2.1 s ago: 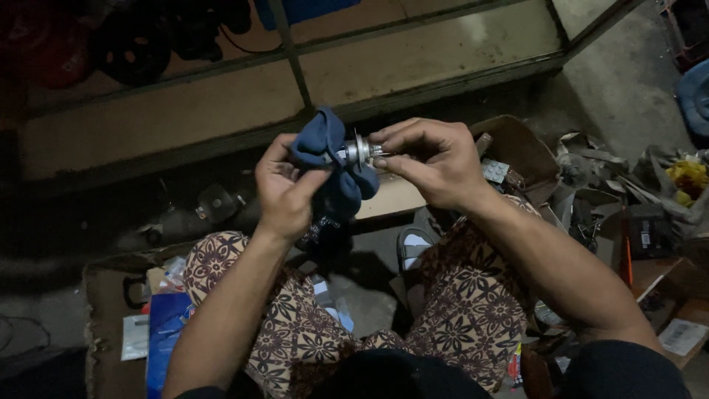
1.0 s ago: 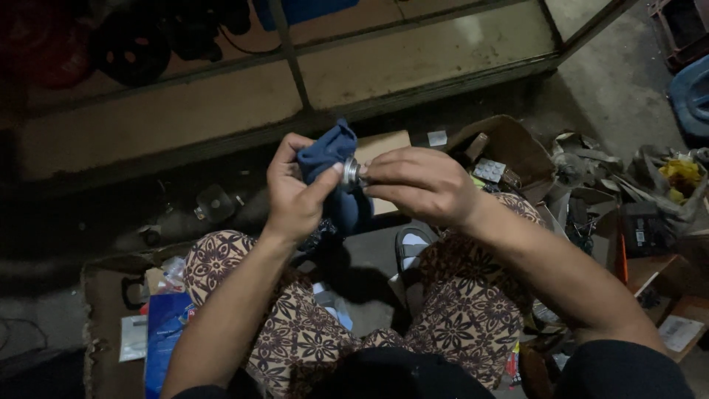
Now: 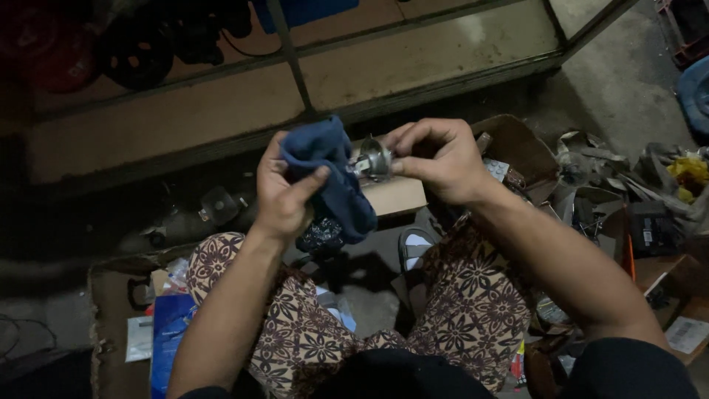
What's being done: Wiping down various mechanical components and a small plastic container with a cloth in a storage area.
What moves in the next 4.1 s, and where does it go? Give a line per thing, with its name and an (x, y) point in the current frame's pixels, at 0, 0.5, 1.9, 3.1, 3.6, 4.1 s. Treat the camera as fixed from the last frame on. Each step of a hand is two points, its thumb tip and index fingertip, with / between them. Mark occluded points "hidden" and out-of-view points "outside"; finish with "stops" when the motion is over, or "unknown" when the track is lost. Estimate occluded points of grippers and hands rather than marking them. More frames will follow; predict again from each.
blue cloth: (331, 175) (344, 168) (331, 192) (338, 215) (362, 193) (348, 190)
halogen headlight bulb: (373, 161) (368, 179) (373, 170) (365, 205) (366, 161) (360, 160)
left hand: (329, 170)/(314, 145) (342, 179)/(341, 146) (316, 163)/(318, 141) (340, 195)/(354, 183) (331, 173)/(345, 144) (335, 166)/(336, 147)
right hand: (395, 168)/(401, 154) (389, 173)/(383, 161) (396, 163)/(394, 149) (389, 205)/(382, 187) (379, 168)/(380, 149) (370, 167)/(381, 151)

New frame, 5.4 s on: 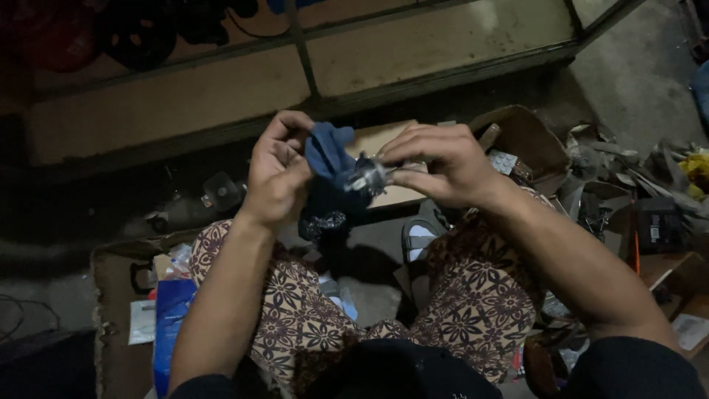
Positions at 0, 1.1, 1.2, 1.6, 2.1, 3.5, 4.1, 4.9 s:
blue cloth: (330, 166) (331, 178) (330, 178) (345, 176) (348, 178) (360, 193) (363, 182) (365, 139)
halogen headlight bulb: (370, 176) (366, 157) (367, 150) (370, 165) (366, 163) (376, 164) (349, 141) (344, 158)
left hand: (318, 158)/(311, 125) (324, 166)/(299, 141) (299, 154)/(274, 126) (340, 184)/(338, 160) (338, 175)/(332, 150) (360, 179)/(358, 130) (350, 161)/(341, 130) (351, 164)/(339, 137)
right hand: (392, 180)/(387, 161) (390, 164)/(381, 147) (389, 155)/(383, 137) (385, 170)/(377, 156) (382, 176)/(377, 162) (376, 147)/(401, 173) (364, 177)/(361, 139) (373, 161)/(370, 137)

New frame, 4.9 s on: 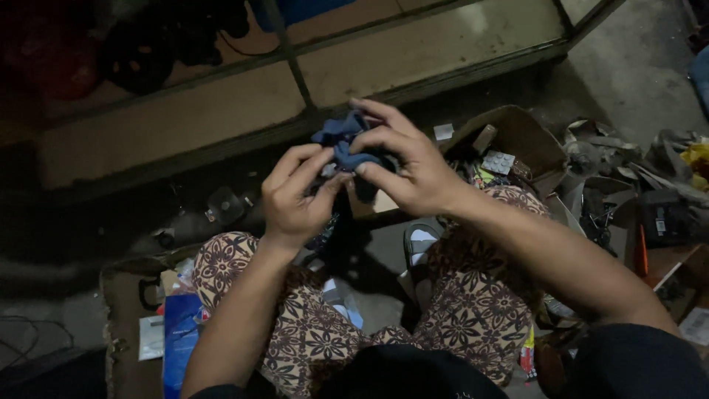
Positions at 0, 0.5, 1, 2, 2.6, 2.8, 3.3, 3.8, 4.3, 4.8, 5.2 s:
blue cloth: (352, 150) (386, 141) (366, 175) (373, 149) (374, 160) (391, 151) (367, 169) (390, 153) (375, 157) (397, 148) (360, 161)
halogen headlight bulb: (336, 168) (361, 165) (342, 158) (321, 146) (329, 158) (317, 150) (333, 173) (317, 155) (343, 168) (325, 161) (325, 165)
left hand: (344, 174)/(329, 149) (350, 177)/(339, 160) (329, 166)/(318, 151) (298, 156)/(305, 143) (313, 165)/(310, 148) (303, 160)/(297, 144) (311, 164)/(326, 160) (292, 156)/(305, 150) (339, 180)/(320, 167) (314, 169)/(298, 159) (311, 171)/(305, 163)
right hand: (362, 170)/(357, 147) (402, 102)/(395, 99) (364, 168)/(353, 137) (366, 176)/(371, 154) (360, 173)/(369, 157) (386, 142)/(380, 128) (370, 197)/(364, 176) (388, 146)/(386, 129) (362, 176)/(360, 150) (382, 142)/(381, 135) (364, 191)/(357, 163)

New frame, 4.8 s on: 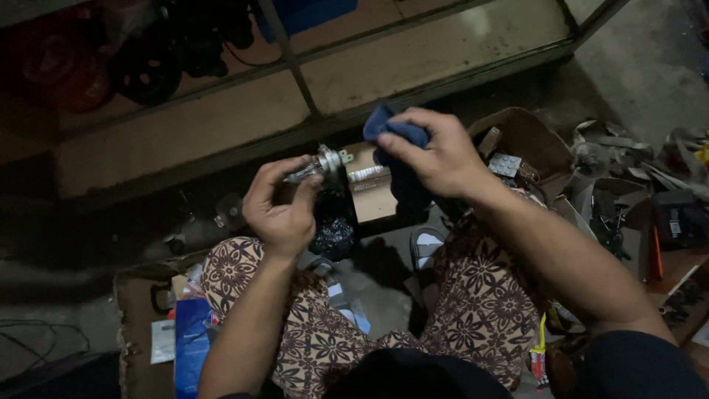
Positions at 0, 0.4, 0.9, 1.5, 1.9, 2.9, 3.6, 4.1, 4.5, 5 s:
blue cloth: (399, 150) (362, 164) (354, 164) (369, 173) (363, 171) (383, 168) (387, 163) (382, 172) (372, 174) (363, 174)
halogen headlight bulb: (327, 164) (328, 168) (322, 162) (326, 170) (334, 176) (328, 173) (330, 184) (334, 174) (331, 174) (326, 177)
left hand: (317, 173)/(301, 163) (314, 174)/(308, 167) (306, 166)/(309, 166) (310, 169)/(302, 147) (323, 185)/(316, 148) (312, 184)/(321, 148) (310, 198)/(329, 145) (337, 197)/(299, 155) (341, 196)/(289, 148) (311, 191)/(316, 152)
right hand: (383, 144)/(383, 137) (367, 194)/(358, 166) (360, 206)/(353, 171) (357, 182)/(347, 150) (364, 190)/(356, 168) (372, 185)/(373, 166) (376, 186)/(377, 161) (360, 191)/(363, 166) (354, 194)/(365, 168) (353, 200)/(348, 169)

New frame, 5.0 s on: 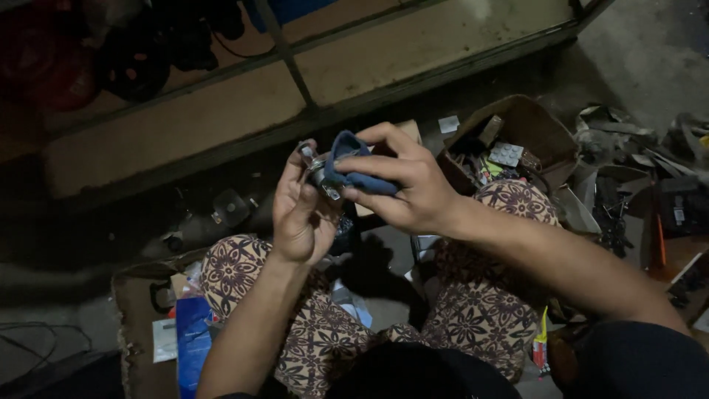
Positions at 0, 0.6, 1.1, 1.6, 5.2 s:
blue cloth: (358, 168) (368, 176) (366, 208) (370, 218) hidden
halogen headlight bulb: (320, 172) (319, 166) (332, 177) (346, 179) hidden
left hand: (305, 188)/(309, 147) (319, 185)/(292, 144) (325, 189)/(315, 151) (305, 196)/(309, 140) unknown
right hand: (348, 196)/(342, 164) (352, 176)/(353, 162) (352, 196)/(346, 185) (360, 201)/(344, 192) outside

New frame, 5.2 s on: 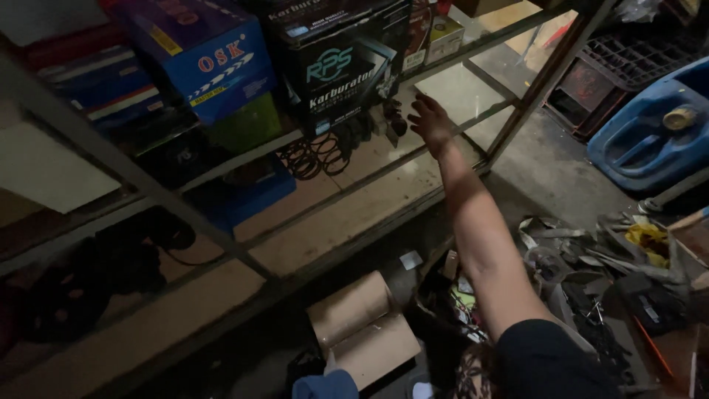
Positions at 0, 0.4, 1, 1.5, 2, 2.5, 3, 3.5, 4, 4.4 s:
blue cloth: hidden (322, 397) (375, 304) (265, 310) (282, 335) (294, 346) (311, 360) (309, 358) (321, 355) (320, 363)
small red and white cardboard box: hidden hidden (568, 378) (568, 378) (568, 378) (556, 371) (533, 357) (552, 363) (550, 347) (553, 345)
right hand: (419, 101)/(418, 92) (445, 174)/(435, 169) (385, 352)/(395, 305) (474, 357)/(483, 345) outside/(506, 397) outside (503, 397)/(519, 382) (524, 398)/(546, 382) (530, 386)/(554, 371) (544, 388)/(557, 390)

